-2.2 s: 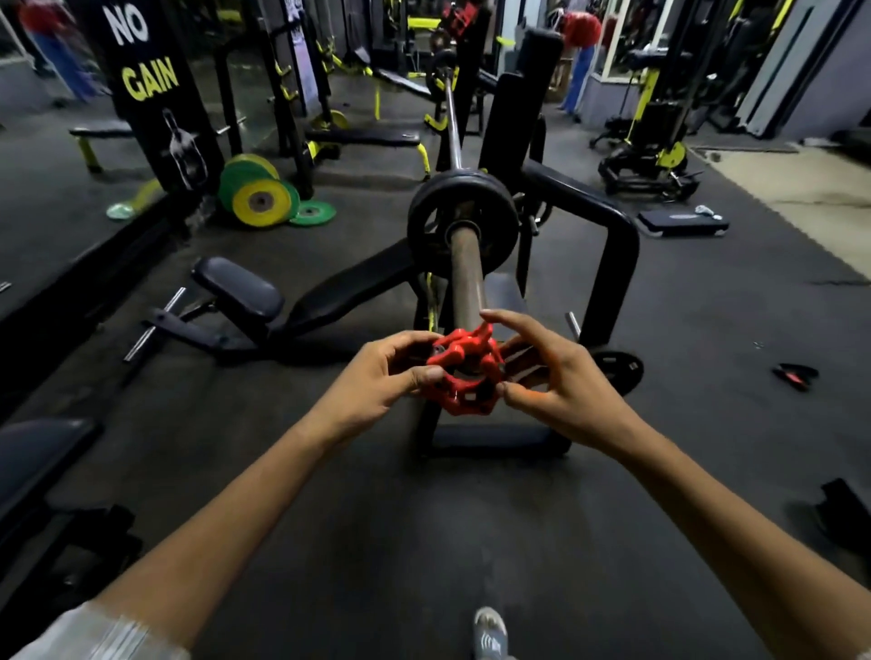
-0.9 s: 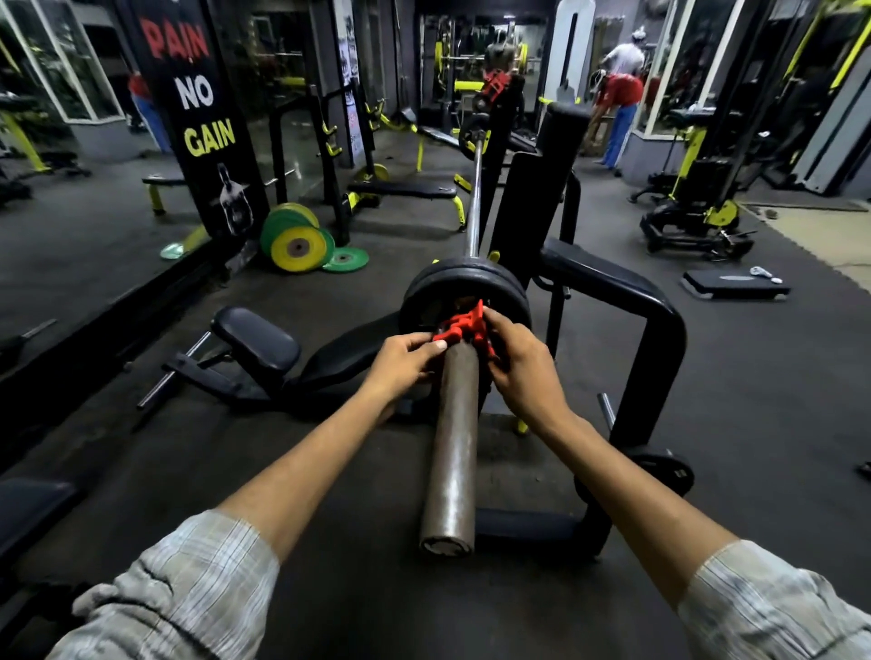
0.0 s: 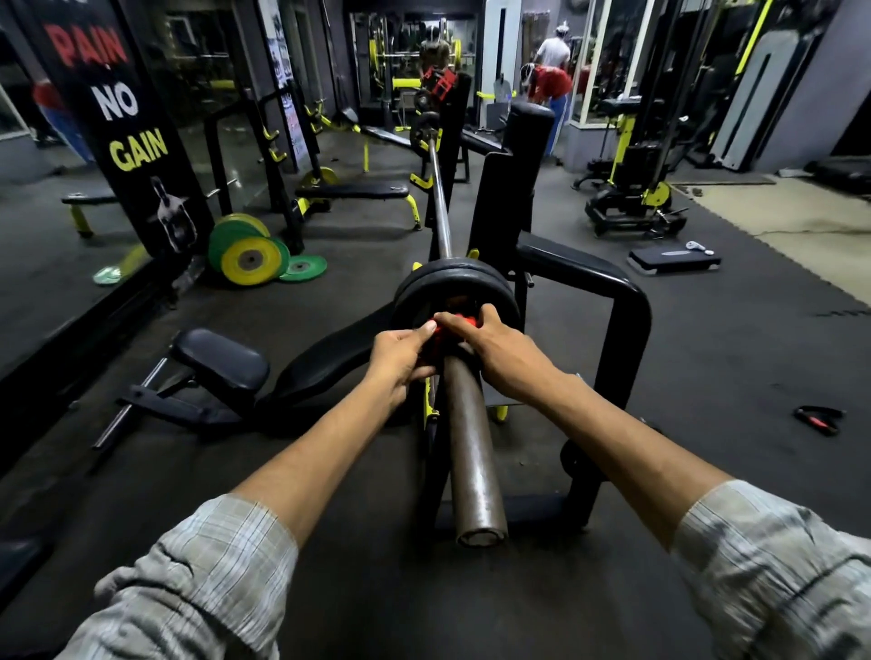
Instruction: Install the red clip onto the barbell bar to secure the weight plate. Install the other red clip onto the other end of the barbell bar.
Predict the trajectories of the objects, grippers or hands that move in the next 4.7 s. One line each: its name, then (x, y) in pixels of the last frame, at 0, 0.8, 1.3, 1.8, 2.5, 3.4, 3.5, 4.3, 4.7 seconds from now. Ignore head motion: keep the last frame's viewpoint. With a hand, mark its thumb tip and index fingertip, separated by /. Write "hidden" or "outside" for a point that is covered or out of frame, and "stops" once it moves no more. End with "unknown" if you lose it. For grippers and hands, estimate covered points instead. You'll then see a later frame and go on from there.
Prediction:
red barbell clip: (457, 331) (480, 333) hidden hidden hidden hidden hidden hidden hidden
left hand: (433, 326)/(437, 336) (676, 389)/(665, 344) (856, 455)/(837, 405) (822, 349)/(804, 322) (737, 240)/(719, 231) (607, 186)/(594, 184) (592, 183)/(580, 181) (506, 168)/(492, 168) (484, 162)/(474, 164)
right hand: (461, 341)/(440, 306) (700, 425)/(701, 363) outside (859, 352)/(858, 333) (758, 235)/(747, 228) (618, 180)/(607, 176) (602, 177)/(591, 174) (509, 161)/(493, 160) (484, 159)/(469, 160)

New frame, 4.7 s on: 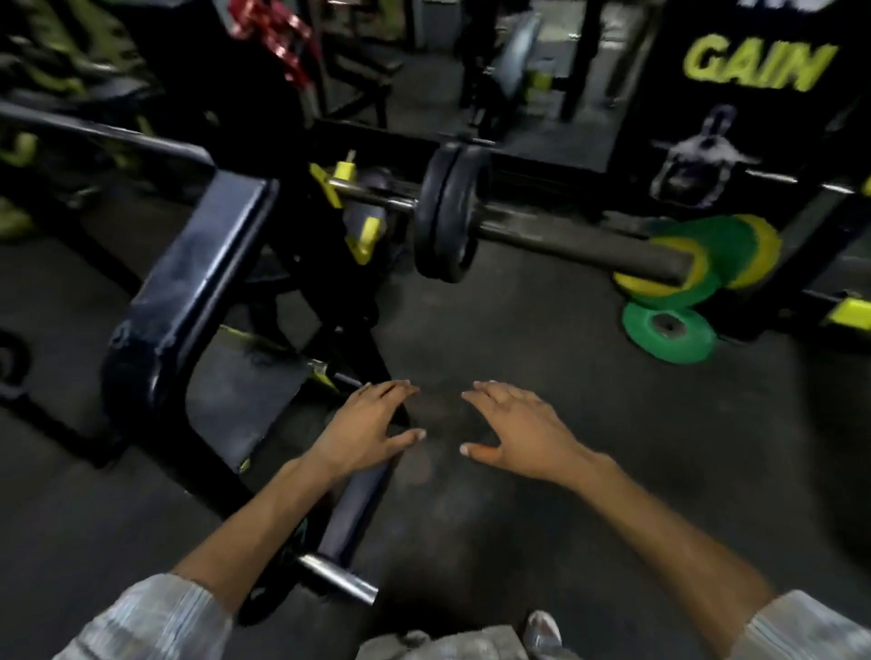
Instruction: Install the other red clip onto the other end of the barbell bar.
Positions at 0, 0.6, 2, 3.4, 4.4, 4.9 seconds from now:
red barbell clip: (275, 30) (275, 30) (337, 3) (737, 264) (556, 226) (499, 213)
left hand: (424, 428)/(417, 384) (366, 234)/(332, 190) (349, 18)/outside (748, 284)/(704, 262) (559, 263)/(537, 254) (502, 242)/(488, 244)
right hand: (460, 445)/(465, 386) (392, 203)/(369, 144) (366, 72)/(362, 47) (748, 252)/(735, 216) (581, 219)/(565, 202) (523, 207)/(505, 189)

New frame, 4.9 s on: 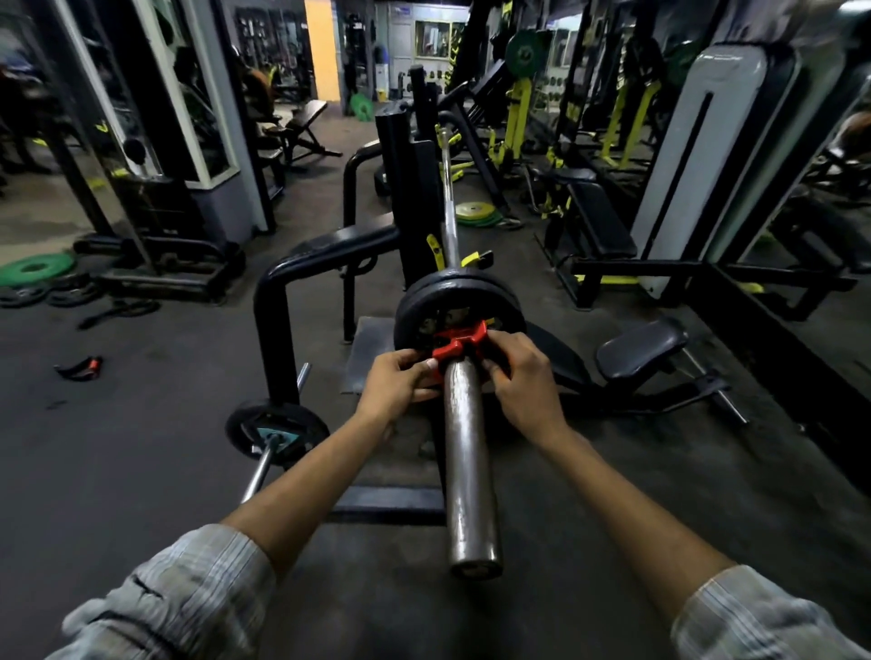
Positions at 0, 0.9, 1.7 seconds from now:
left hand: (432, 367)/(436, 363) (443, 328)/(440, 353) (423, 331)/(424, 320)
right hand: (490, 365)/(483, 335) (474, 357)/(449, 315) (478, 350)/(486, 311)

